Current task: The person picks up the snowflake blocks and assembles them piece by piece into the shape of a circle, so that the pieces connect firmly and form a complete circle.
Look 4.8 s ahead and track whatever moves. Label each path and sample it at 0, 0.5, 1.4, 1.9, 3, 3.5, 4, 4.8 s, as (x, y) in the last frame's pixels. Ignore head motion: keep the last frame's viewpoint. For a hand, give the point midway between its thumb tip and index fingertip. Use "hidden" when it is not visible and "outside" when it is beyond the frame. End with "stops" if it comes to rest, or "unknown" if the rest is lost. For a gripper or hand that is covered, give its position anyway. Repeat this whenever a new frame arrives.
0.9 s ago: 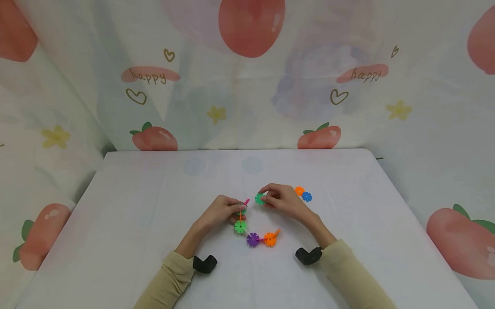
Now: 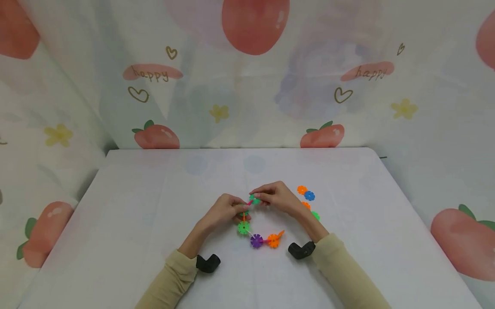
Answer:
multicolored snowflake block chain: (254, 238) (259, 239) (256, 241) (257, 240) (257, 241) (257, 242) (266, 237) (261, 240)
teal snowflake block: (254, 199) (252, 203) (248, 204) (247, 204) (247, 204) (248, 205) (249, 206) (245, 211)
orange snowflake block: (307, 206) (307, 206) (307, 206) (304, 207) (269, 201) (255, 202) (251, 201) (249, 202)
right hand: (262, 196) (260, 196) (305, 201) (314, 206) (277, 200) (265, 201) (262, 200) (299, 197)

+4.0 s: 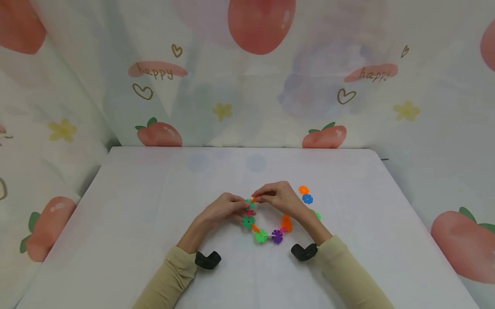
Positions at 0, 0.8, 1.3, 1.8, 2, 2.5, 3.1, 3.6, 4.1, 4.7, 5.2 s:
teal snowflake block: (251, 205) (246, 209) (246, 210) (245, 209) (246, 210) (245, 210) (245, 210) (245, 212) (244, 214) stops
blue snowflake block: (308, 199) (307, 199) (307, 199) (306, 199) (303, 199) (287, 198) (265, 196) (257, 198) (253, 200) stops
right hand: (264, 199) (300, 197) (317, 196) (317, 198) (314, 198) (298, 196) (276, 193) (267, 195) (264, 196) (291, 190) (313, 190)

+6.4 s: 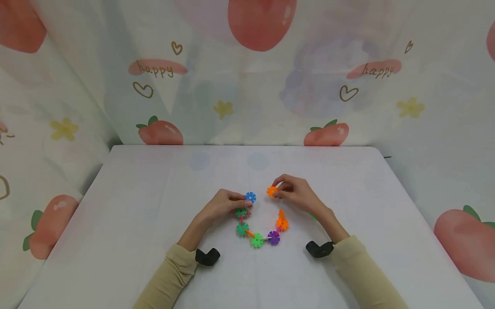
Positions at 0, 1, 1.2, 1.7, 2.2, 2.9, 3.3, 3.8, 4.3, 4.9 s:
teal snowflake block: (241, 212) (242, 216) (244, 220) (240, 222) stops
blue snowflake block: (251, 197) (249, 201) (249, 202) (245, 210) stops
orange snowflake block: (272, 191) (257, 199) (254, 198) (251, 202) stops
light green snowflake block: (315, 217) (315, 217) (315, 217) (315, 217) (315, 217) (315, 217) (317, 216) (305, 209) (282, 198) (259, 199)
right hand: (282, 191) (268, 200) (265, 198) (266, 198) (293, 200) (320, 210) (326, 215) (314, 209) (290, 197) (268, 196)

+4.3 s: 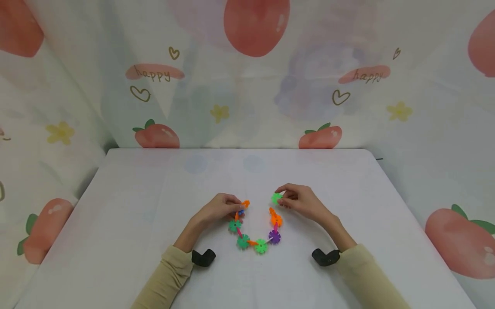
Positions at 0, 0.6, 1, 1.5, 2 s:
light green snowflake block: (277, 199) (254, 200) stops
right hand: (286, 199) (264, 198) (261, 200) (276, 204) (279, 211)

